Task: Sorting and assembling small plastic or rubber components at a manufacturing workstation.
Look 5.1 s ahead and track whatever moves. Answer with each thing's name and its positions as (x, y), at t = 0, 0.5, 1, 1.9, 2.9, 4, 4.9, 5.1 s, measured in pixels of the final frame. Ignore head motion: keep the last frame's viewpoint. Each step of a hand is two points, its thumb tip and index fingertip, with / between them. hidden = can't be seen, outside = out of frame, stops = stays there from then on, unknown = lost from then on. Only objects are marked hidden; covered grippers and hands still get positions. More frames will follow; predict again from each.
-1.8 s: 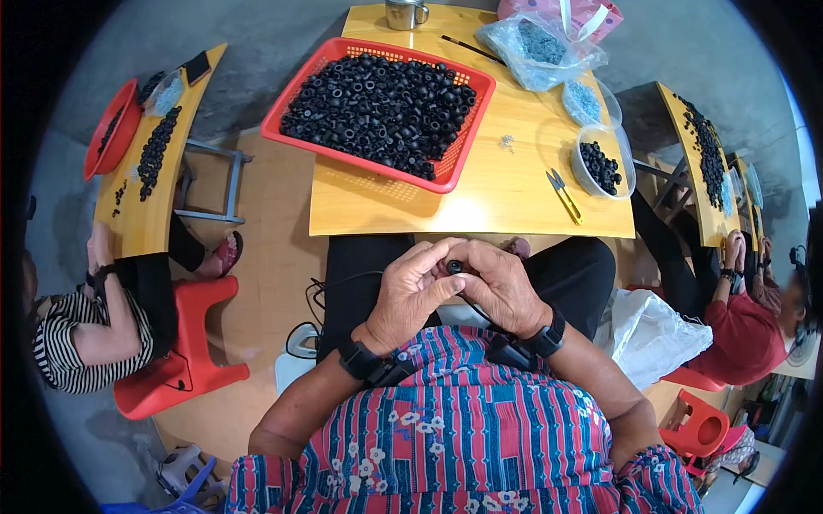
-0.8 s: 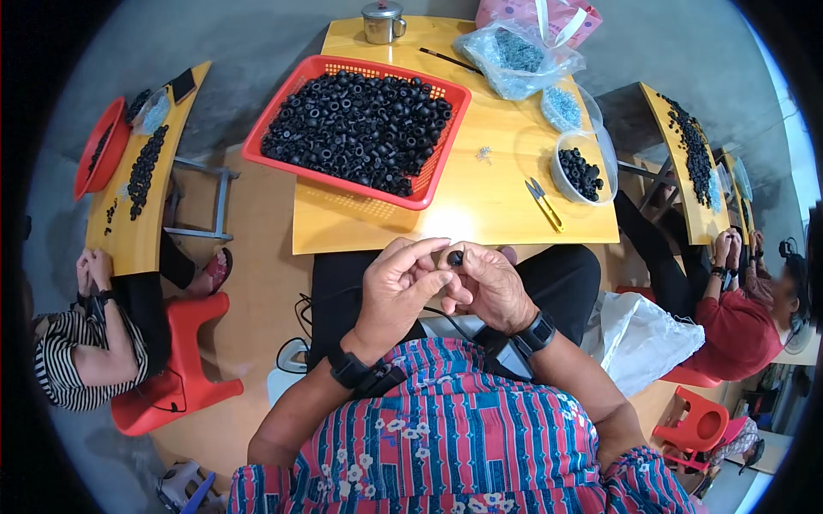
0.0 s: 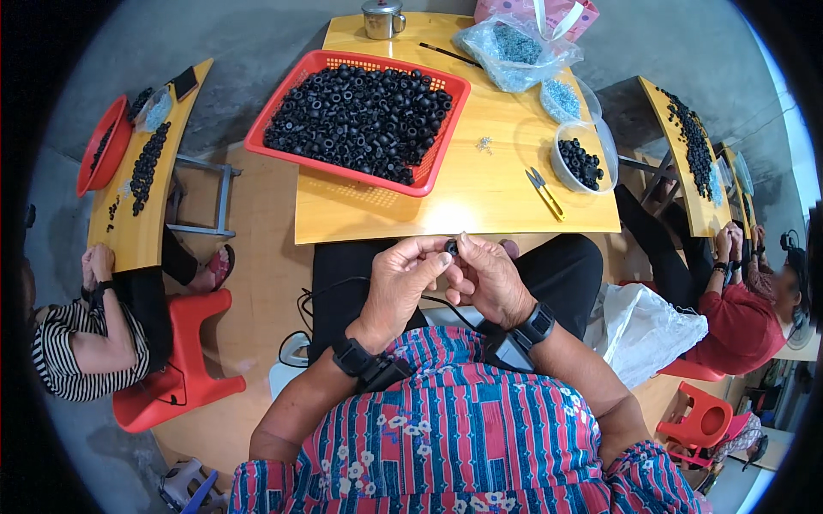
small black plastic cap: (451, 247) (443, 247) (441, 243) (434, 252) (424, 267) stops
yellow-handled thread snips: (545, 194) (545, 194) (545, 194) (485, 226) (485, 281) (463, 283) stops
left hand: (444, 258)/(451, 248) (441, 259)/(448, 244) (439, 256)/(449, 237) (429, 262)/(443, 246) (415, 274)/(431, 257) (422, 278)/(424, 257) (425, 280)/(426, 266) (413, 278)/(423, 268)
right hand: (467, 232)/(445, 257) (456, 241)/(447, 262) (534, 208)/(540, 187) (486, 236)/(478, 238) (465, 285)/(461, 271) (450, 287)/(460, 285) (452, 292)/(455, 294) (450, 293)/(454, 294)

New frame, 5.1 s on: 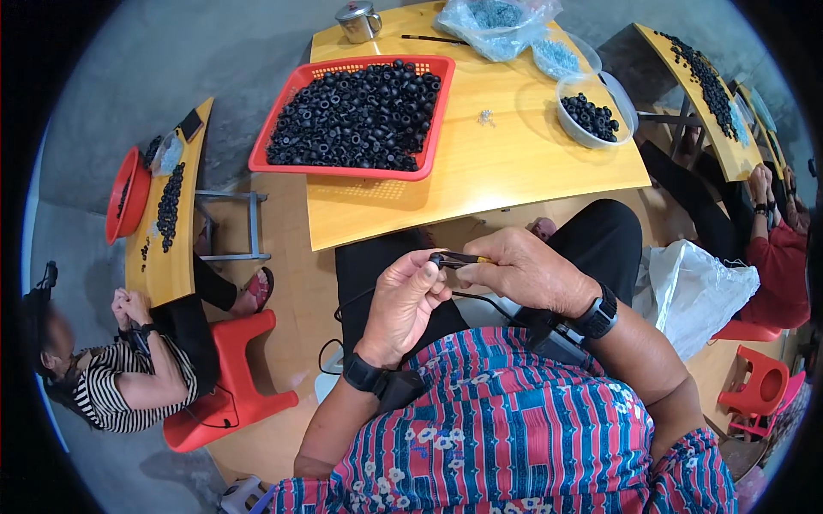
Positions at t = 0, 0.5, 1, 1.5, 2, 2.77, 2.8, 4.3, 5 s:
small black plastic cap: (436, 260) (429, 256) (423, 255) (430, 254) (428, 253) (450, 216) (453, 212) (475, 179) (471, 178)
yellow-handled thread snips: (476, 260) (467, 257) (473, 253) (471, 258) (474, 255) (494, 221) (497, 217) (510, 195) (502, 199)
left hand: (427, 266)/(438, 254) (414, 257)/(434, 253) (408, 256)/(431, 247) (426, 263)/(433, 240) (425, 263)/(430, 238) (449, 224)/(453, 206) (452, 218)/(456, 201) (472, 181)/(482, 175) (468, 178)/(479, 174)
right hand: (467, 275)/(475, 277) (459, 261)/(461, 261) (468, 265)/(467, 264) (466, 265)/(466, 264) (469, 264)/(472, 264) (487, 229)/(491, 236) (489, 223)/(493, 232) (503, 193)/(507, 207) (495, 196)/(495, 209)

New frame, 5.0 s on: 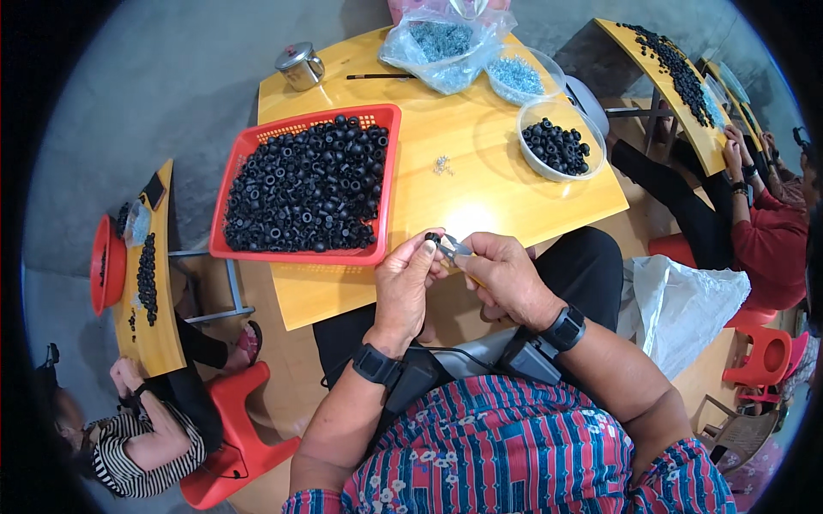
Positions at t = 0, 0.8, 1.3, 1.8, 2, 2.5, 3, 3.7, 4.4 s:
small black plastic cap: (432, 239) (439, 237) (438, 239) (443, 241) (444, 244) (450, 247) (439, 240) stops
yellow-handled thread snips: (467, 260) (478, 262) (476, 257) (480, 256) (484, 255) (489, 251) (474, 256) stops
left hand: (428, 242)/(441, 232) (435, 242)/(446, 232) (437, 245)/(443, 234) (444, 247)/(447, 234) (448, 250)/(449, 237) (455, 255)/(453, 242) (440, 246)/(442, 238) (431, 237)/(433, 230) (439, 244)/(440, 231)
right hand: (459, 258)/(460, 271) (473, 257)/(470, 264) (470, 254)/(464, 261) (475, 253)/(471, 261) (479, 254)/(476, 262) (481, 253)/(481, 261) (470, 253)/(463, 261) (457, 247)/(450, 257) (465, 247)/(456, 255)

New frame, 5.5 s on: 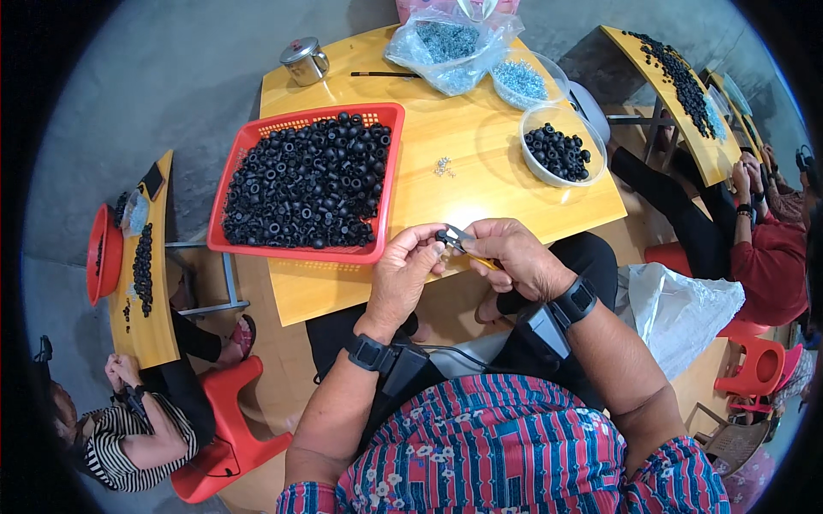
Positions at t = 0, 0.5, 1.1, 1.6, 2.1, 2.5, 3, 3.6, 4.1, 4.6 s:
small black plastic cap: (441, 235) (437, 238) (438, 233) (431, 231) (420, 230) (430, 230) (418, 248) (423, 255) stops
yellow-handled thread snips: (473, 249) (469, 251) (473, 249) (465, 248) (454, 249) (463, 250) (453, 262) (461, 263) stops
left hand: (439, 243)/(447, 230) (442, 244)/(445, 231) (440, 238)/(445, 230) (432, 233)/(442, 234) (416, 229)/(434, 237) (431, 234)/(443, 234) (412, 245)/(432, 257) (410, 251)/(437, 268) (426, 263)/(431, 266) (413, 258)/(434, 269)
right hand: (466, 243)/(466, 254) (464, 243)/(461, 256) (468, 238)/(463, 250) (457, 238)/(453, 250) (447, 241)/(440, 251) (461, 238)/(452, 252) (447, 258)/(437, 267) (455, 262)/(452, 275) stops

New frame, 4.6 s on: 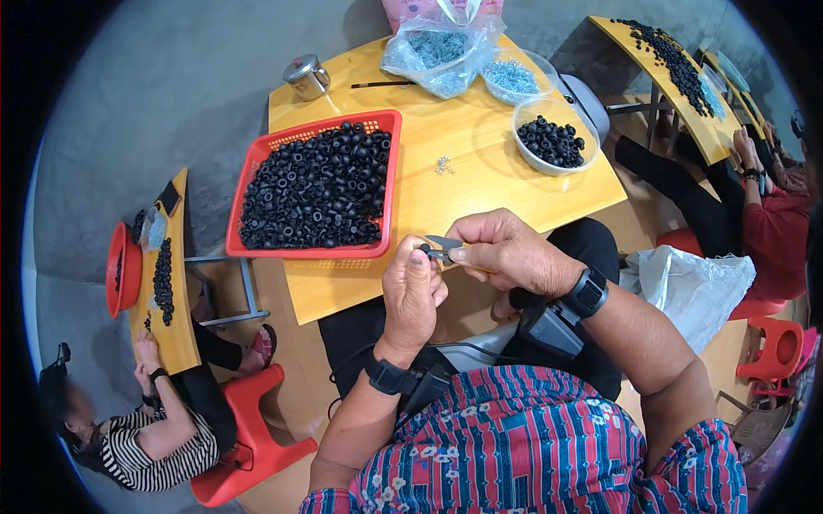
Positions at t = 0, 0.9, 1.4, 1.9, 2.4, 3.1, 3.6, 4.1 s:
left hand: (414, 248)/(436, 259) (431, 250)/(448, 261) (410, 248)/(441, 262) (398, 251)/(436, 266) (408, 251)/(442, 262) (412, 249)/(442, 262) (427, 254)/(447, 266) (412, 254)/(438, 276)
right hand: (454, 254)/(452, 267) (468, 251)/(457, 263) (467, 253)/(463, 256) (467, 265)/(461, 257) (466, 262)/(465, 253) (462, 260)/(463, 252) (464, 262)/(468, 256) (461, 267)/(458, 259)

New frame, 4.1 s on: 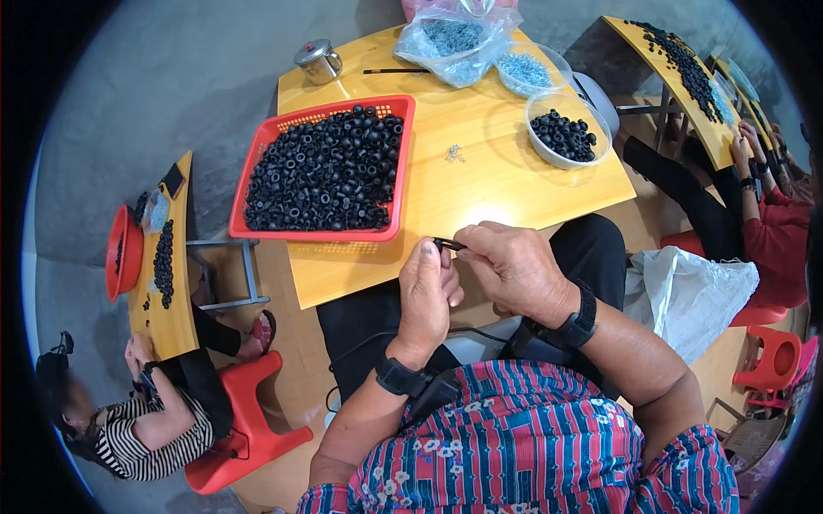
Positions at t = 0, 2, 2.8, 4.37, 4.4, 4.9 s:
small black plastic cap: (437, 244) (425, 246) (441, 273) hidden hidden hidden
yellow-handled thread snips: (467, 247) (488, 189) stops
left hand: (421, 240)/(447, 264) (410, 239)/(441, 248) (418, 270)/(457, 259) (404, 282)/(427, 275) (405, 283)/(427, 276) (392, 302)/(412, 293)
right hand: (470, 255)/(468, 247) (496, 196)/(484, 176) (453, 295)/(446, 261) (520, 146)/(516, 118) (501, 151)/(492, 126) (396, 209)/(384, 204)

